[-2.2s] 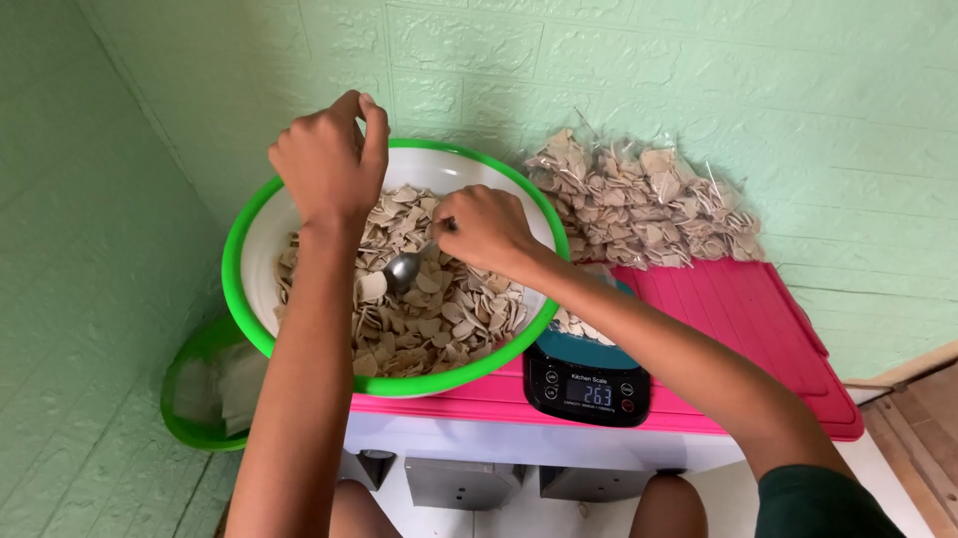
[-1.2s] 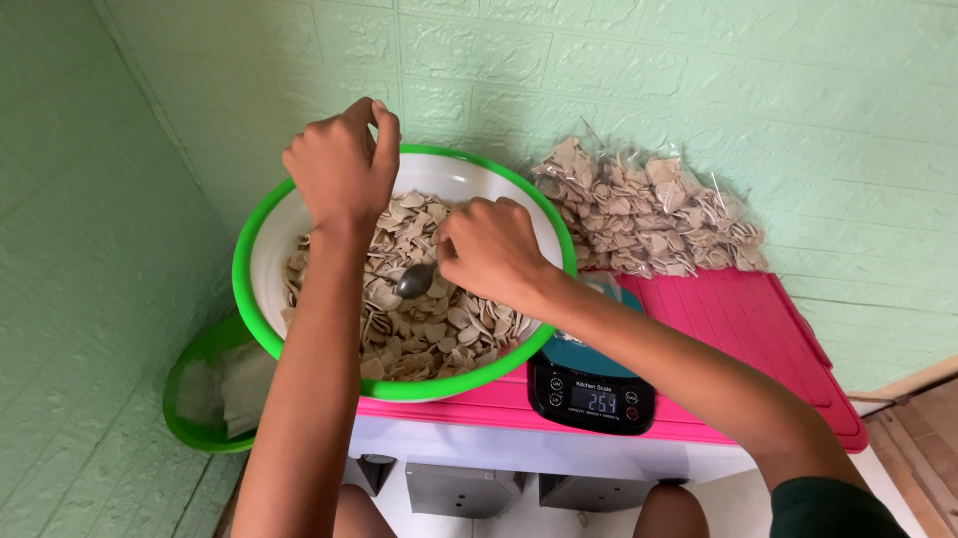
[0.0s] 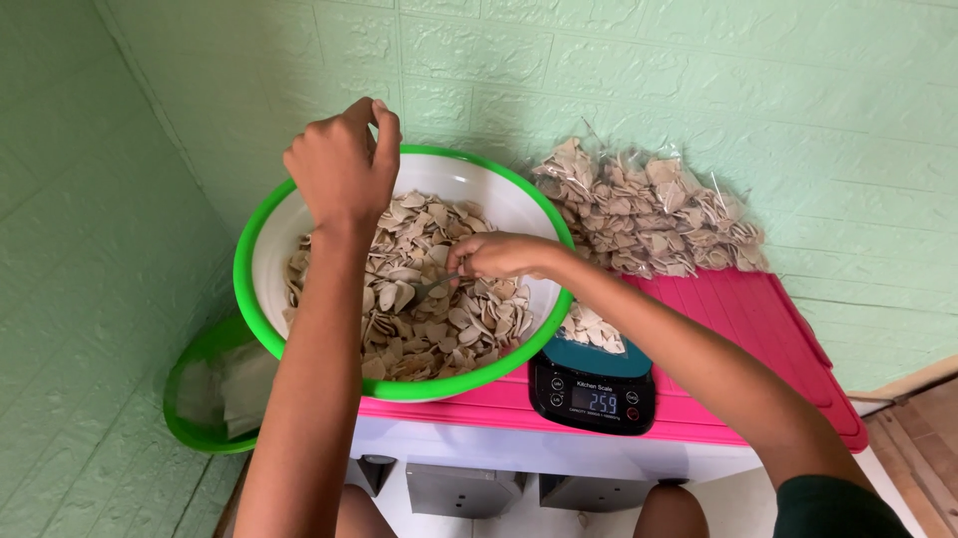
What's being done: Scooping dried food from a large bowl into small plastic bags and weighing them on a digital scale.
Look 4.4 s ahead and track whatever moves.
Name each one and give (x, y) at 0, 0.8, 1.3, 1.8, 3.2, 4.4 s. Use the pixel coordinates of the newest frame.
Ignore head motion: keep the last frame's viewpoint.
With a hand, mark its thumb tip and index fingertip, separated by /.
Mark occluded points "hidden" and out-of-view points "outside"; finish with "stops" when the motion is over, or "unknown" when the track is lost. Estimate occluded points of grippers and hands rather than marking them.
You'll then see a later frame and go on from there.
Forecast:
metal spoon: (430, 285) (647, 253) (618, 263) (637, 239) (461, 273) (663, 234)
left hand: (373, 107)/(371, 149) (390, 103)/(398, 143) (387, 107)/(401, 144) (388, 105)/(403, 143) (389, 104)/(383, 147) (389, 100)/(406, 137)
right hand: (479, 270)/(451, 281) (685, 230)/(672, 245) (654, 247)/(636, 252) (674, 217)/(656, 225) (496, 252)/(474, 263) (710, 212)/(685, 221)

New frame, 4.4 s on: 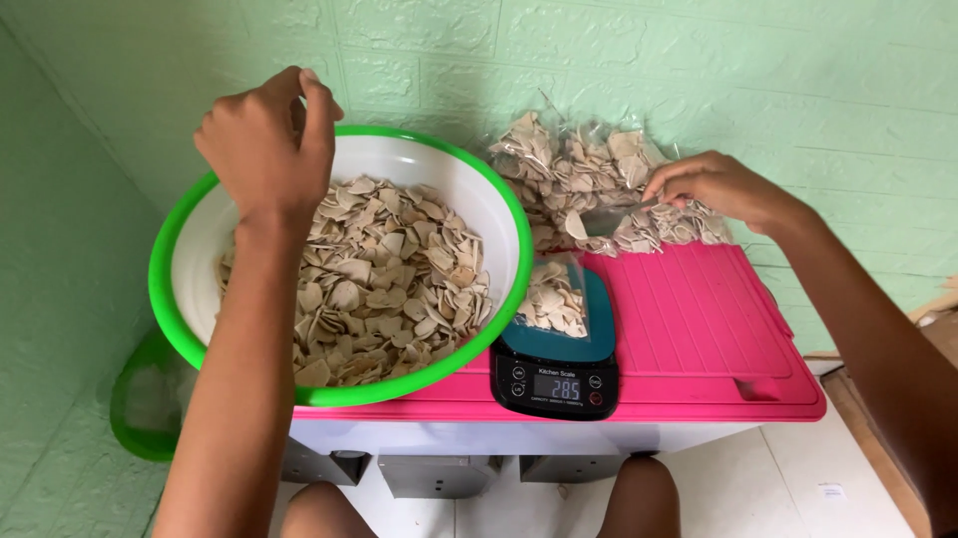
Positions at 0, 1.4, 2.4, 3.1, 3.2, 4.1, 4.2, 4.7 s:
metal spoon: (623, 211) (556, 175) (436, 170) (511, 146) (563, 153) (571, 245) (583, 230) (739, 107)
small clear plastic bag of dried chips: (554, 299) (554, 299) (554, 299) (554, 299) (554, 299) (555, 296) (569, 275) (705, 147)
right hand: (669, 186)/(645, 197) (597, 190)/(577, 188) (468, 188)/(447, 167) (544, 166)/(517, 143) (566, 197)/(554, 171) (570, 259)/(567, 266) (605, 250)/(592, 239) (760, 127)/(743, 118)

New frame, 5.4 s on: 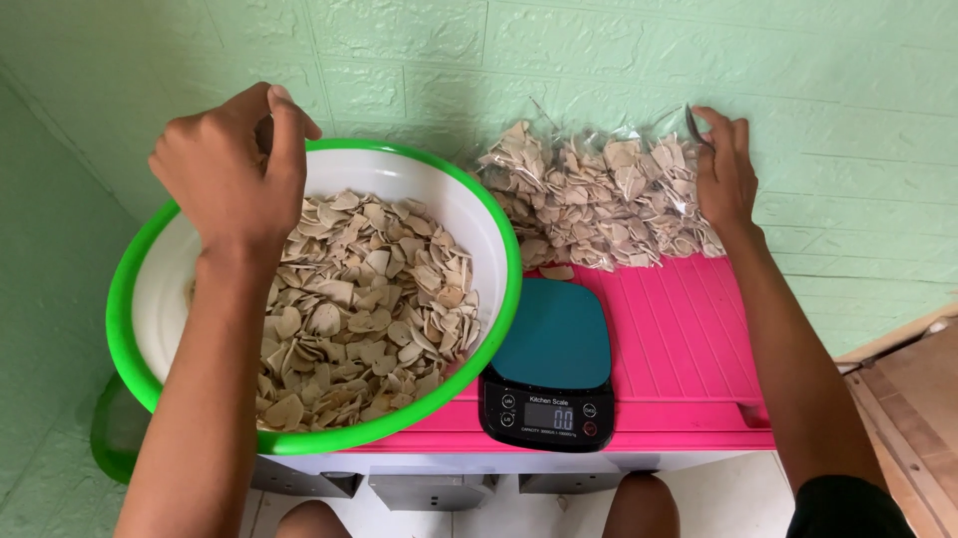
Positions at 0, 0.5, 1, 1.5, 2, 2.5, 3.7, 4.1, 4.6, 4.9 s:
metal spoon: (695, 130) (553, 289) (545, 319) (537, 310) (543, 303) (541, 165) (324, 237) (351, 238) (333, 301) (322, 280)
small clear plastic bag: hidden hidden hidden hidden hidden hidden hidden outside (283, 233) (303, 228)
large white bowl with green rim: (316, 294) (316, 294) (316, 294) (304, 320) stops
left hand: (274, 92)/(310, 136) (284, 97)/(317, 135) (449, 393)/(340, 408) (390, 468)/(314, 469) (395, 474)/(315, 471) (38, 460)/(42, 445) (168, 399)/(165, 407) outside (292, 161)/(301, 163) (326, 189)/(329, 190)
right hand: (713, 146)/(695, 113) (559, 277)/(562, 288) (538, 310)/(540, 308) (542, 303)/(543, 300) (556, 289)/(556, 285) (513, 180)/(502, 202) (331, 248)/(330, 238) (330, 217)/(390, 234) (285, 249)/(261, 199) (329, 257)/(286, 241)

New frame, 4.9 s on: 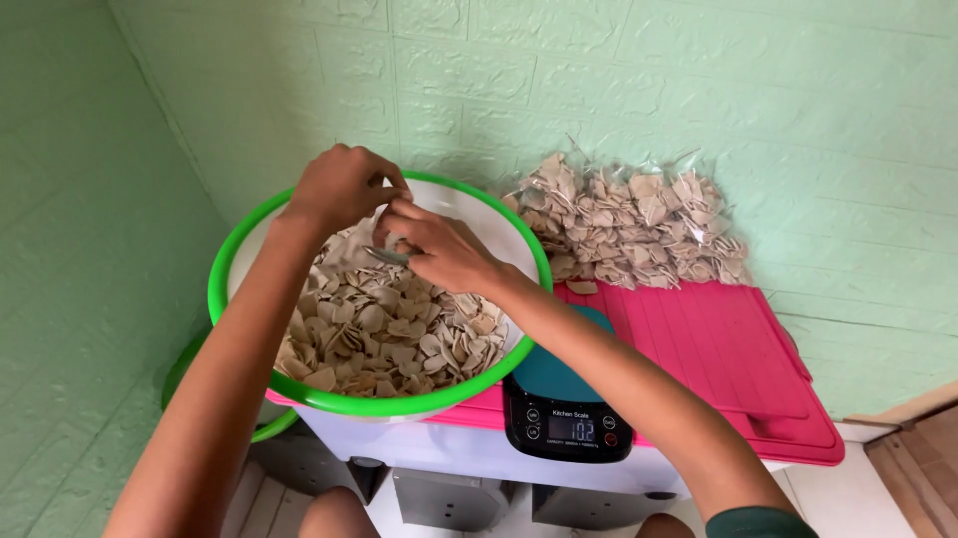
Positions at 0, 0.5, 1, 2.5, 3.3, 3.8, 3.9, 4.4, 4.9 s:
metal spoon: (395, 257) (440, 187) (470, 171) (411, 307) (464, 203) (390, 140) (400, 108) (480, 306) (434, 351)
small clear plastic bag: (382, 218) (364, 158) (405, 167) (358, 144) (354, 156) (369, 166) (354, 152) (338, 155) (339, 158)
left hand: (400, 192)/(401, 193) (338, 84)/(363, 97) (393, 114)/(390, 133) (266, 100)/(308, 133) (277, 127)/(303, 147) (295, 134)/(328, 148) (277, 142)/(306, 152) (261, 124)/(295, 151) (267, 131)/(299, 156)
right hand: (403, 240)/(373, 223) (410, 232)/(386, 145) (424, 194)/(400, 134) (411, 300)/(417, 314) (474, 198)/(489, 216) (421, 135)/(404, 151) (436, 111)/(418, 116) (489, 283)/(507, 291) (449, 349)/(446, 362)

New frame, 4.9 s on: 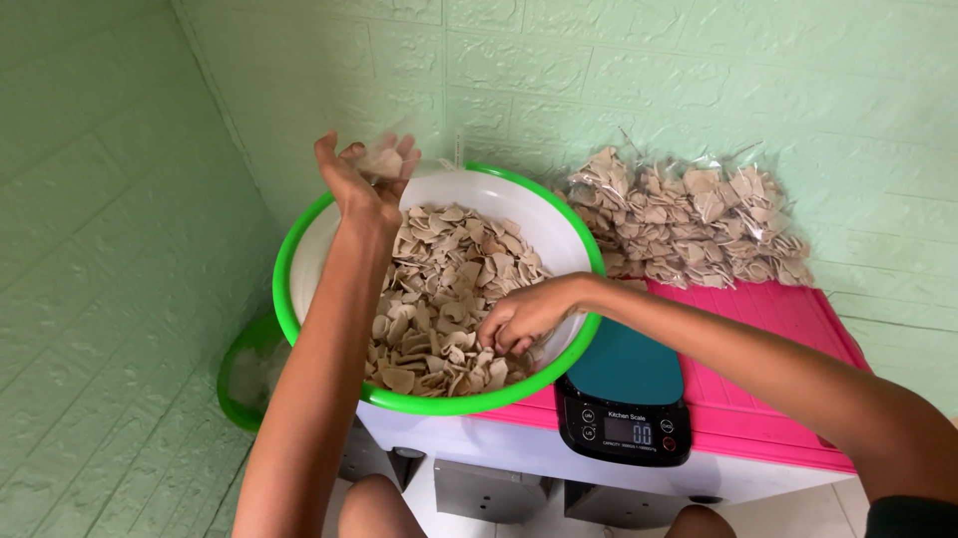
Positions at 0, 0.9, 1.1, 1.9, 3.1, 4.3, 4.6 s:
metal spoon: (488, 351) (532, 241) (535, 167) (535, 265) (491, 329) (478, 283) (491, 340)
small clear plastic bag: (398, 157) (401, 163) (404, 164) (370, 144) (396, 156) (385, 141) (389, 144)
left hand: (330, 131)/(359, 155) (339, 141)/(361, 161) (346, 143)/(371, 157) (300, 132)/(327, 158) (326, 129)/(357, 153) (314, 124)/(335, 142) (332, 121)/(339, 149)
right hand: (503, 350)/(500, 362) (554, 229)/(542, 244) (564, 164)/(541, 175) (555, 240)/(542, 253) (515, 317)/(498, 322) (500, 270)/(483, 279) (491, 345)/(479, 352)

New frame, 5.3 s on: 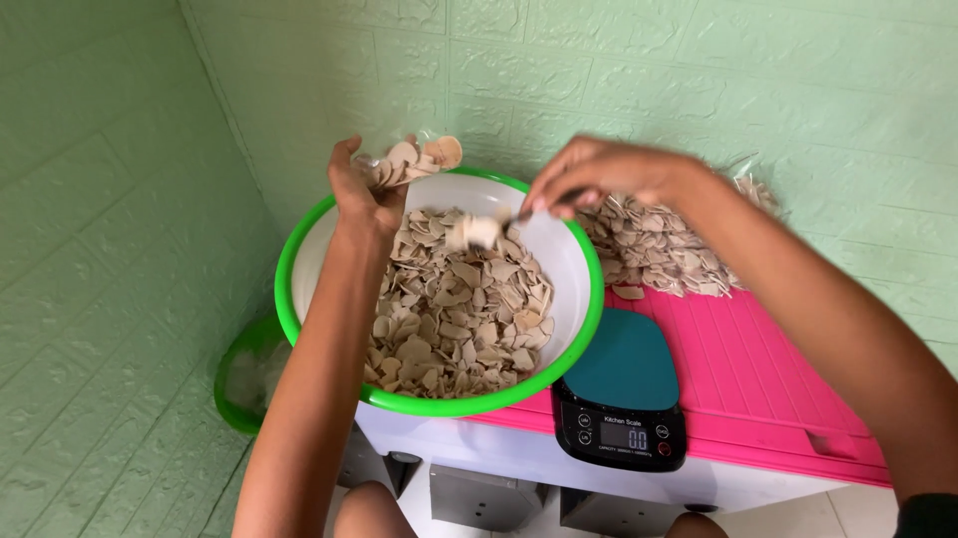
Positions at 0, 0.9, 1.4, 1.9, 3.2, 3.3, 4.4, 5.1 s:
metal spoon: (512, 221) (497, 132) (506, 314) (506, 314) (469, 89) (460, 84) (528, 108) (504, 128)
small clear plastic bag: (407, 158) (393, 153) (401, 153) (405, 156) (413, 153) (414, 154) (485, 175) (474, 203)
left hand: (356, 135)/(374, 157) (344, 146)/(360, 140) (355, 135)/(362, 153) (359, 136)/(367, 153) (364, 146)/(371, 152) (361, 147)/(372, 150) (472, 205)/(469, 157) (491, 210)/(487, 197)
right hand: (538, 207)/(524, 211) (524, 124)/(514, 123) (506, 318)/(505, 321) (515, 303)/(517, 310) (489, 92)/(485, 87) (476, 114)/(479, 91) (513, 141)/(510, 135) (501, 156)/(491, 151)

